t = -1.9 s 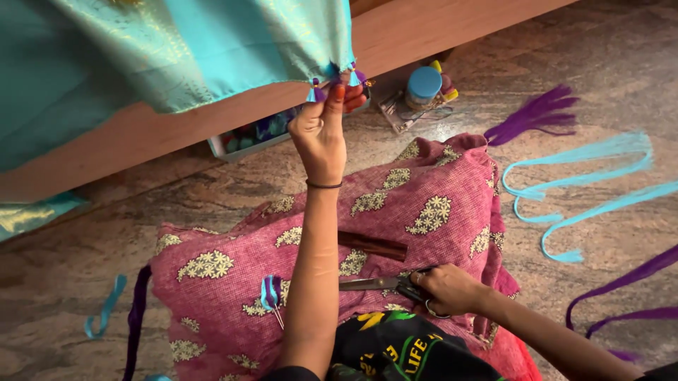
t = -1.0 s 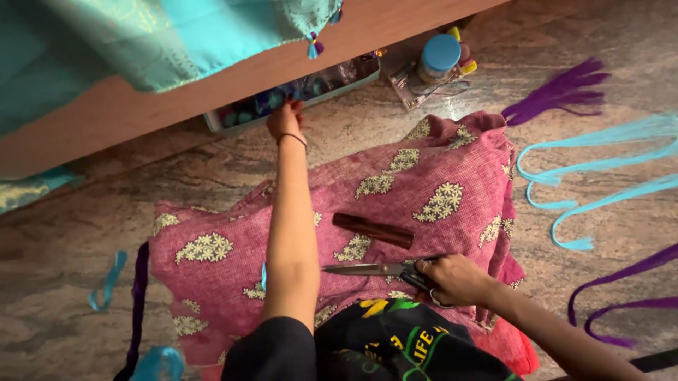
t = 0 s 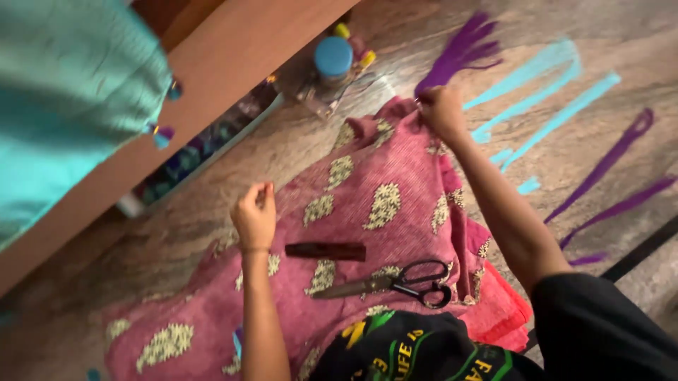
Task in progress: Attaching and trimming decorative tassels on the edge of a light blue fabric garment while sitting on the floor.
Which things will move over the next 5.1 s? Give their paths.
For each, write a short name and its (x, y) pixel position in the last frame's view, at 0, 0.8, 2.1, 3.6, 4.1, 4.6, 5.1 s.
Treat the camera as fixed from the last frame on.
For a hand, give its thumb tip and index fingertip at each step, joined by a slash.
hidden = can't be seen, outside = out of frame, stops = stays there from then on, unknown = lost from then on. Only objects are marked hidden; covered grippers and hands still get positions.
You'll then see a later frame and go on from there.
brown comb: (325, 251) (325, 251) (298, 269) (412, 196) (428, 143) (411, 172) (420, 155)
purple thread bundle with needle: (451, 55) (445, 55) (471, 139) (402, 220) (404, 224) (402, 222) (411, 227)
left hand: (270, 185)/(267, 187) (283, 199)/(282, 196) (473, 56)/(476, 64) (360, 226)/(367, 218) (359, 225)/(366, 217) stops
right hand: (422, 107)/(418, 97) (408, 103)/(410, 100) (308, 278)/(312, 265) (432, 199)/(425, 182) (426, 180)/(419, 164) (432, 188)/(425, 170) (451, 164)/(445, 158)

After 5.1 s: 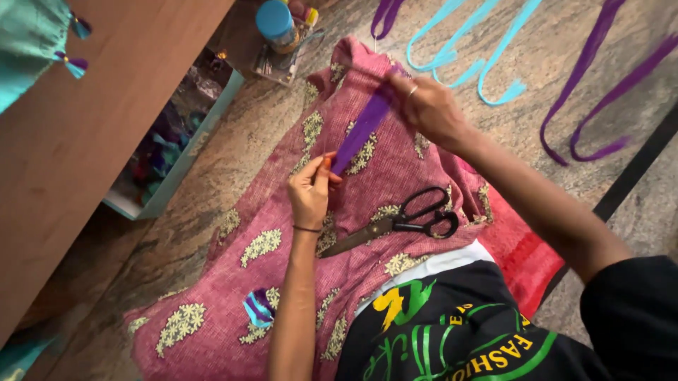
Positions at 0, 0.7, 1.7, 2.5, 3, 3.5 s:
brown comb: (372, 74) (411, 41) (373, 77) (381, 124) (385, 118) (430, 86)
left hand: (327, 161)/(333, 154) (328, 156)/(334, 151) (327, 168)/(332, 162) (317, 168)/(316, 156) (317, 168)/(317, 157) (318, 169)/(321, 164)
right hand: (405, 74)/(398, 72) (420, 78)/(413, 66) (404, 85)/(398, 67) (420, 142)/(398, 131) (420, 139)/(403, 125) (448, 111)/(440, 100)

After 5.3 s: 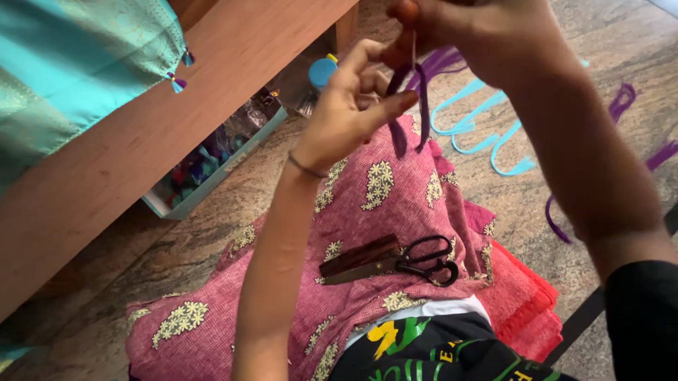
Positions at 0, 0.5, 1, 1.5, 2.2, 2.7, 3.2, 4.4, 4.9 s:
purple thread bundle with needle: (409, 90) (420, 70) (376, 95) (324, 124) (286, 111) (287, 122) (268, 114) (220, 26) (218, 38)
light blue fabric garment: (76, 69) (76, 69) (76, 69) (76, 69) outside outside outside outside outside
left hand: (411, 92)/(403, 70) (412, 158)/(416, 153) (340, 95)/(343, 85) (203, 85)/(215, 74) (215, 76)/(221, 71) (222, 77)/(226, 72) (230, 83)/(222, 84) (227, 86)/(239, 58) (225, 84)/(239, 68)

